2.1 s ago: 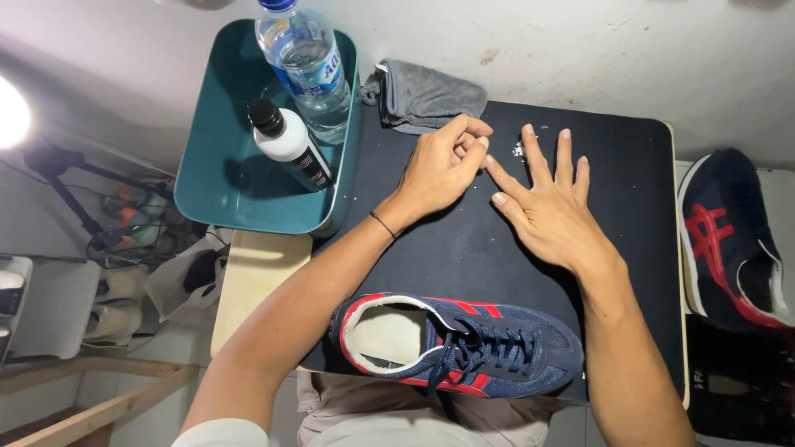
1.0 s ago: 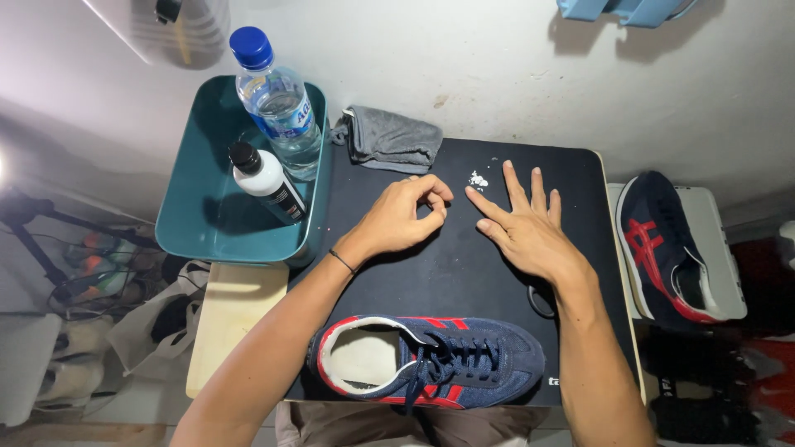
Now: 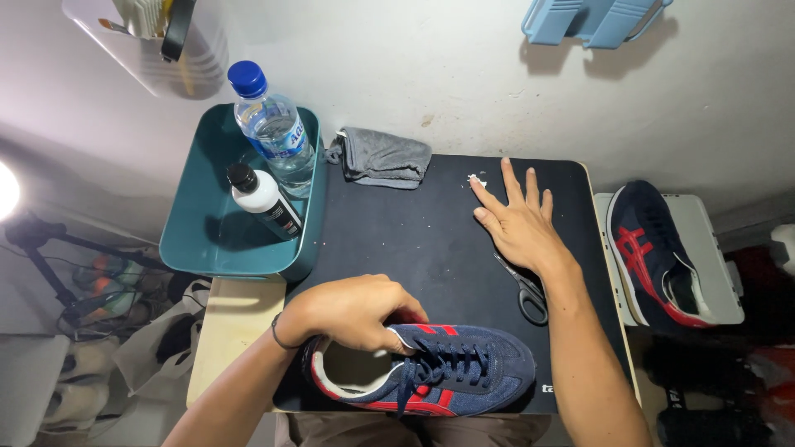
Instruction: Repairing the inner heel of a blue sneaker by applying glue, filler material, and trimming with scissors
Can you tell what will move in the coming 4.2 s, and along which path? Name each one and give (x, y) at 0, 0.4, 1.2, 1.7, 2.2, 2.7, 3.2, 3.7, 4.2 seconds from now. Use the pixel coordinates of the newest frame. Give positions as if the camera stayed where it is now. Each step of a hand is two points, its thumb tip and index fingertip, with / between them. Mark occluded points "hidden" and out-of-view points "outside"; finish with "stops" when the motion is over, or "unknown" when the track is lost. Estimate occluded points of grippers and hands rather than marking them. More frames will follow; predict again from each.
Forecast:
navy sneaker with red stripes: (420, 368) (428, 318) (453, 278) (450, 300) (452, 297) (463, 297) (477, 300) stops
left hand: (414, 355)/(422, 336) (410, 290)/(430, 283) (426, 274)/(429, 249) (450, 226)/(460, 226) (451, 240)/(456, 214) (476, 263)/(460, 188) (495, 291)/(462, 195) stops
right hand: (478, 210)/(471, 183) (513, 186)/(521, 208) (510, 190)/(488, 172) (491, 202)/(473, 199) (487, 201)/(466, 187) (460, 215)/(465, 193) (491, 200)/(469, 175) (465, 230)/(465, 179) (476, 207)/(464, 187)

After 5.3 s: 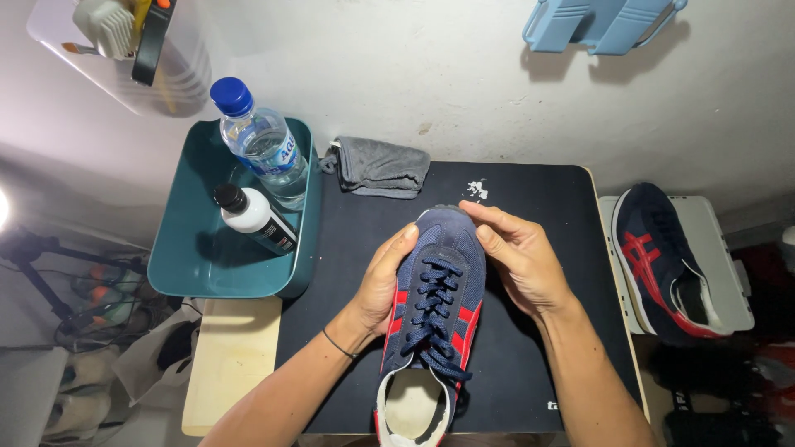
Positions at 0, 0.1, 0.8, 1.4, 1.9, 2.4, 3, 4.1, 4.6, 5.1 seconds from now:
navy sneaker with red stripes: (430, 320) (427, 320) (411, 318) (413, 299) (436, 299) (430, 301) (422, 301) stops
left hand: (419, 232)/(443, 215) (417, 226)/(443, 219) (400, 209)/(444, 221) (384, 205)/(415, 208) (395, 219)/(416, 208) (383, 217)/(398, 232) (378, 215)/(376, 248) (381, 223)/(381, 210) (393, 235)/(388, 213) (414, 252)/(423, 246)
right hand: (473, 230)/(462, 205) (475, 234)/(464, 204) (461, 234)/(452, 203) (442, 260)/(443, 209) (448, 227)/(431, 202) (452, 240)/(444, 234) (419, 410)/(411, 357) (465, 352)/(472, 347) (455, 346)/(441, 336) (440, 329)/(422, 310)

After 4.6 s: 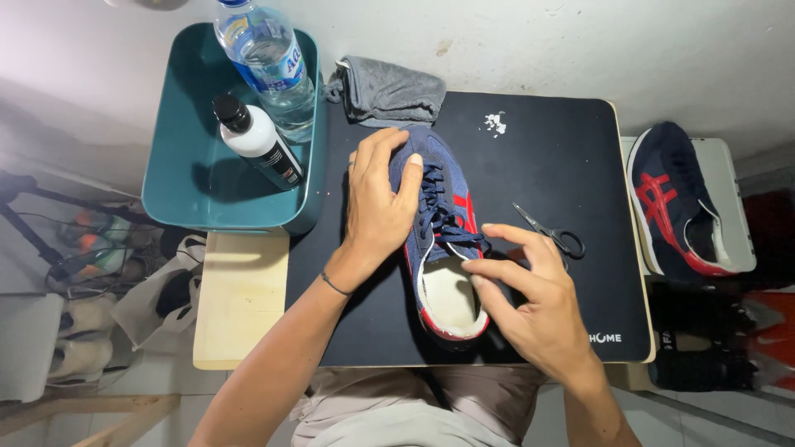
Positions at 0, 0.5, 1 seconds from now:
left hand: (413, 159)/(407, 136) (437, 178)/(446, 172) (474, 246)/(449, 195)
right hand: (480, 275)/(466, 265) (461, 260)/(445, 239) (458, 203)/(453, 199)

